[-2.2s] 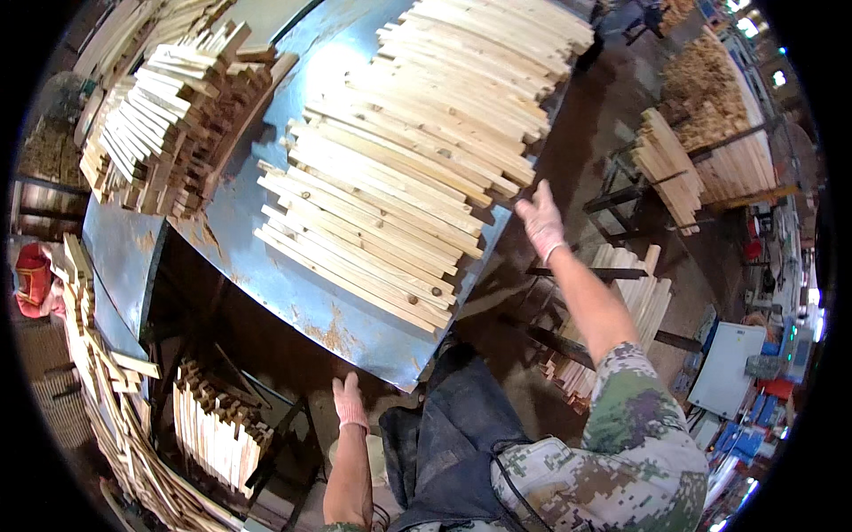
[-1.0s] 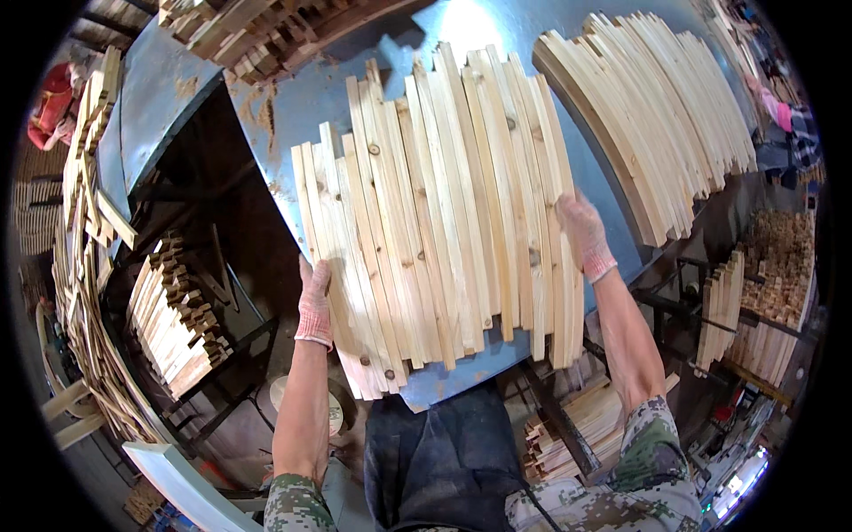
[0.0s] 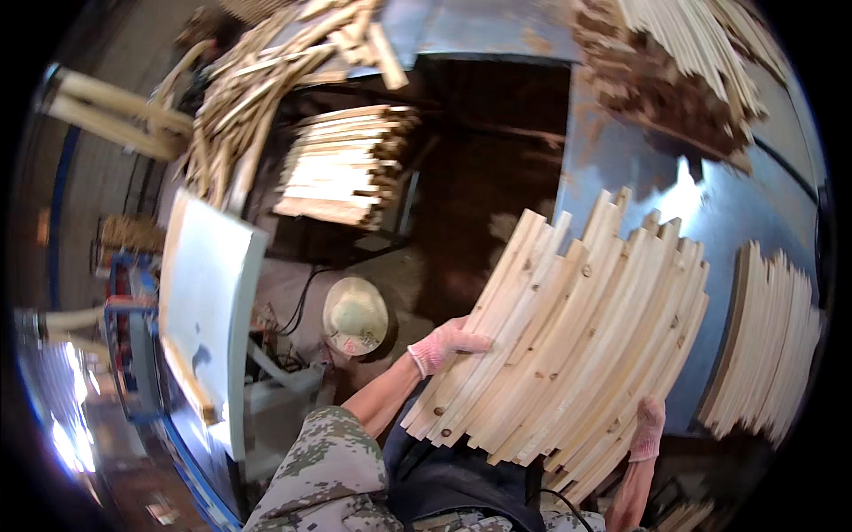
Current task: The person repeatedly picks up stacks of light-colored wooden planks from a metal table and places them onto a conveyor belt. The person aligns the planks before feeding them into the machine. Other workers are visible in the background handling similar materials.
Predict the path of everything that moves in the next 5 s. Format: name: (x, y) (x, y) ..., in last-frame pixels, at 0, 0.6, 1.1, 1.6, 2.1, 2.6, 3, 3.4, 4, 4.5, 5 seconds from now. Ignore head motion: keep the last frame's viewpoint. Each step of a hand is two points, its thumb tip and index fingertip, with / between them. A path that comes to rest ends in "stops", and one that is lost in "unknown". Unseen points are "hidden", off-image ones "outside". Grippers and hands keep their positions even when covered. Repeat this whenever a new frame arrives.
batch of knotty wooden planks: (566, 339) (473, 387) (408, 360) (282, 331) (257, 321) (246, 477) outside outside outside outside hidden
small bunch of wooden planks: (188, 379) (188, 379) (188, 379) (188, 379) (188, 379) (272, 472) (289, 531) outside outside hidden hidden
left hand: (488, 347)/(498, 326) (405, 429)/(400, 376) (404, 448)/(401, 411) (275, 392)/(285, 383) (245, 426)/(222, 437) (269, 515)/(263, 520) outside outside outside (253, 503)/(255, 489) (321, 444)/(334, 430)
right hand: (647, 398)/(647, 387) (651, 299)/(649, 295) (538, 181)/(519, 181) (327, 205)/(323, 209) (267, 218)/(271, 216) (241, 405)/(240, 390) (255, 498)/(249, 485) (264, 522)/(255, 498) outside (344, 498)/(357, 496) (462, 456)/(462, 456)

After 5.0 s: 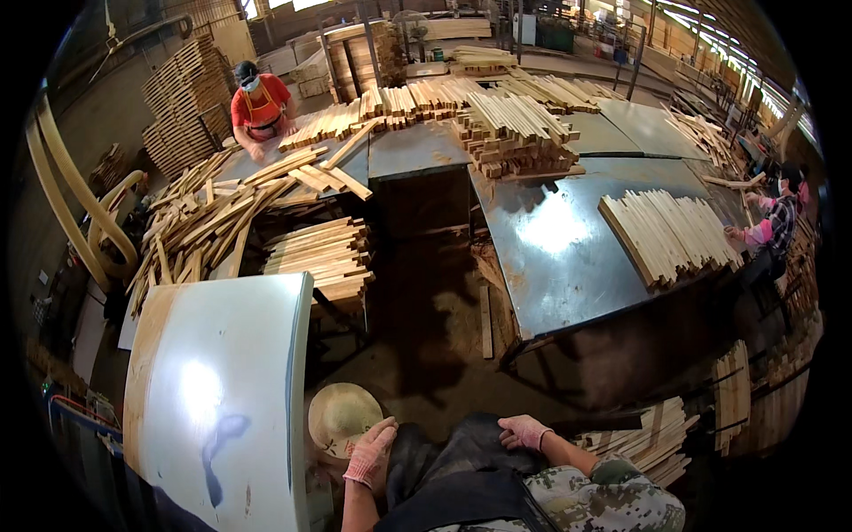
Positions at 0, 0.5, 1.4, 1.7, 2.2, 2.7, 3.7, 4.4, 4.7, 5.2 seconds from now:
single wide wooden plank: (350, 145) (350, 145) (350, 145) (350, 145) (364, 144) (327, 161) (323, 167) stops
handful of long wooden planks: hidden hidden (374, 99) (374, 99) (374, 99) (377, 96) (446, 88) (477, 114) (478, 116) (483, 107)
left hand: (389, 430)/(393, 421) (380, 323)/(383, 323) (394, 201)/(392, 208) (373, 183)/(362, 187) (353, 166)/(345, 164) (342, 181)/(320, 177) (367, 160)/(357, 151) (477, 124)/(471, 134) stops
right hand: (498, 422)/(499, 430) (501, 372)/(500, 379) (475, 245)/(479, 245) (439, 192)/(442, 193) (413, 153)/(415, 159) (377, 109)/(389, 102) (447, 105)/(456, 110) (482, 131)/(499, 123) (486, 142)/(504, 135) (497, 136)/(511, 125)

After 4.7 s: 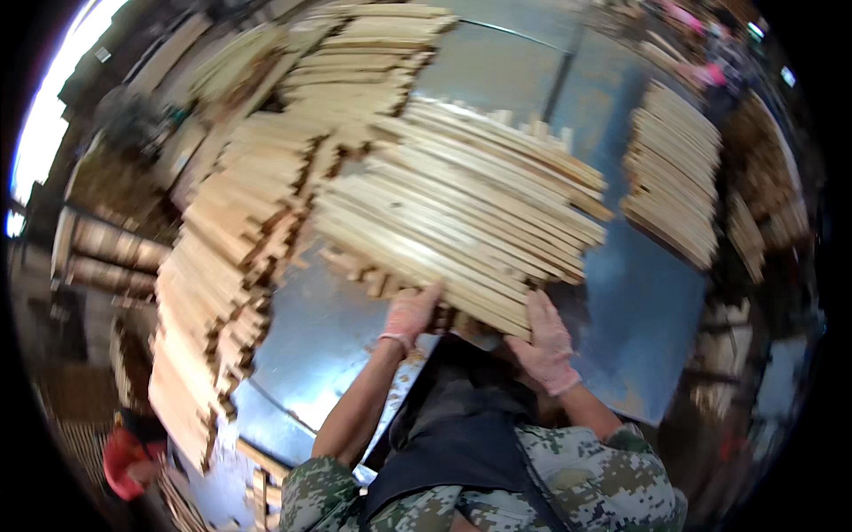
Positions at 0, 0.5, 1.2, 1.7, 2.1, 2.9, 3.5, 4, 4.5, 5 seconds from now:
handful of long wooden planks: (419, 266) (420, 220) stops
batch of pale wooden planks: (200, 286) (200, 286) (200, 286) (196, 288) (199, 287) (241, 336) (261, 341) (305, 375) (334, 491) outside
left hand: (443, 279)/(442, 302) (456, 288)/(458, 310) (220, 368)/(217, 384) (224, 352)/(201, 355) (223, 348)/(195, 343) (256, 398)/(259, 395) (253, 379)/(259, 377) (308, 425)/(314, 421) (379, 526)/(379, 518) outside
right hand: (515, 338)/(533, 297) (534, 321)/(545, 276) (266, 311)/(259, 272) (259, 297)/(247, 256) (255, 291)/(241, 256) (311, 344)/(302, 299) (278, 293)/(296, 289) (333, 303)/(343, 298) (308, 435)/(309, 426) outside/(377, 528)

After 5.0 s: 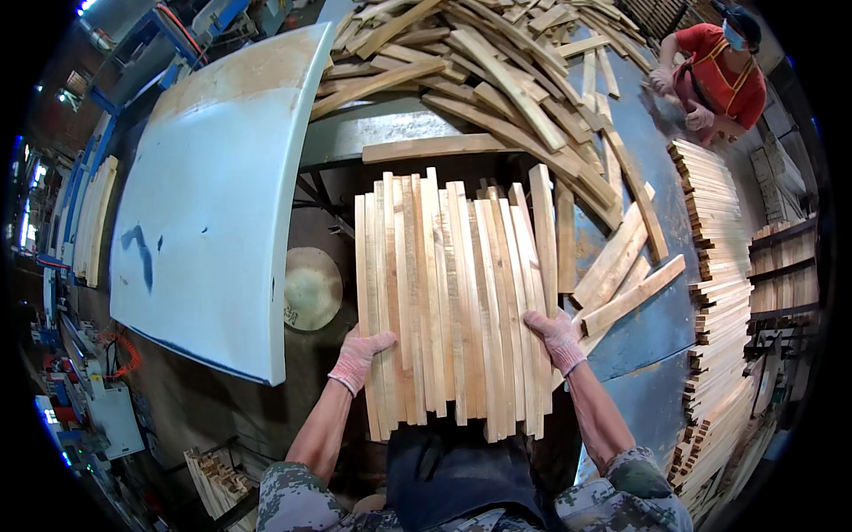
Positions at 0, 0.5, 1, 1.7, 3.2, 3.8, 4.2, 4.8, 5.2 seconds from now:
batch of pale wooden planks: (455, 303) (433, 284) (434, 283) (434, 283) (409, 253) stops
batch of uneven wooden planks: (688, 362) (688, 362) (688, 362) (688, 362) (688, 362) (688, 362) (711, 355) (698, 363) (632, 385)
left hand: (393, 334)/(389, 320) (384, 304)/(371, 306) (374, 298)/(349, 291) (364, 312)/(350, 300) (589, 361)/(589, 345) (689, 325)/(691, 301) (685, 319)/(694, 288) (666, 324)/(675, 300) (576, 374)/(586, 334)
right hand: (528, 314)/(527, 308) (488, 297)/(490, 294) (479, 299)/(492, 298) (492, 292)/(503, 290) (615, 411)/(617, 407) (679, 408)/(675, 413) (683, 406)/(676, 415) (664, 417)/(656, 428) (578, 465)/(578, 471)

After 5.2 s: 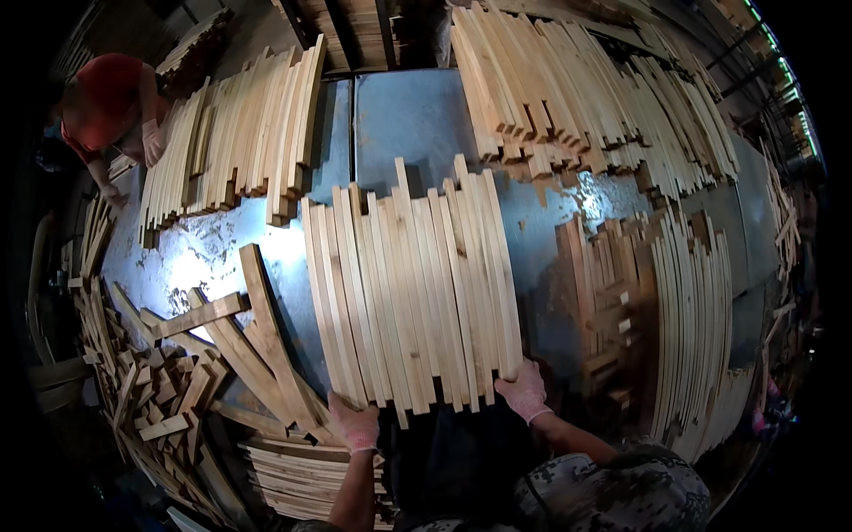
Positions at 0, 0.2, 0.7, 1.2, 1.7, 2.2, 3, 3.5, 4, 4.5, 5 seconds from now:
batch of uneven wooden planks: (410, 293) (420, 334) (419, 339) (423, 347) (418, 411) outside outside outside outside outside hidden
left hand: (372, 407)/(332, 392) (382, 434)/(344, 415) (347, 357)/(315, 342) (375, 370)/(365, 352) (386, 435)/(363, 412) outside outside outside outside outside outside
right hand: (499, 381)/(516, 363) (504, 411)/(518, 393) (513, 319)/(529, 291) (517, 322)/(514, 307) (522, 352)/(506, 335) (371, 494)/(348, 457) outside outside outside outside outside

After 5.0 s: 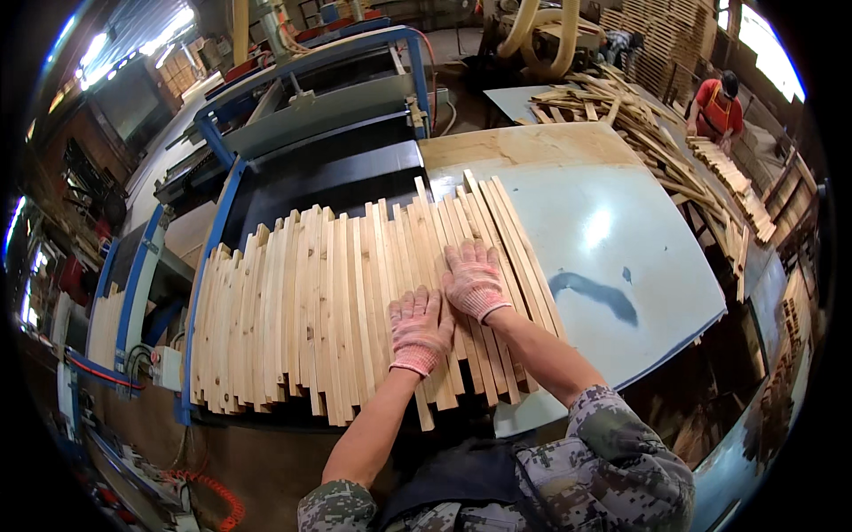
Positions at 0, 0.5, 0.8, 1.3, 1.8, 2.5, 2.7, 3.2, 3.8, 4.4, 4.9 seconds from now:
batch of uneven wooden planks: (426, 293) (419, 298) (424, 299) (414, 307) (406, 320) (305, 345) stops
narrow bunch of wooden planks: (503, 279) (514, 281) (524, 282) (523, 279) (523, 279) (515, 269) (510, 266) (528, 309) (541, 380) stops
left hand: (449, 317)/(432, 290) (450, 326)/(427, 294) (453, 326)/(429, 294) (448, 322)/(433, 293) (453, 325)/(440, 295) (192, 354)/(161, 343) (178, 368)/(150, 358) (181, 399)/(156, 384) (359, 531)/(354, 526) (369, 511)/(370, 516) (390, 502)/(387, 507)
right hand: (448, 277)/(454, 249) (474, 271)/(476, 244) (481, 268)/(481, 241) (467, 374)/(465, 323) (490, 376)/(492, 328) (511, 316)/(526, 275) (510, 309)/(524, 271) (523, 350)/(541, 313) (519, 418)/(543, 386) (513, 426)/(538, 394) outside/(499, 520)

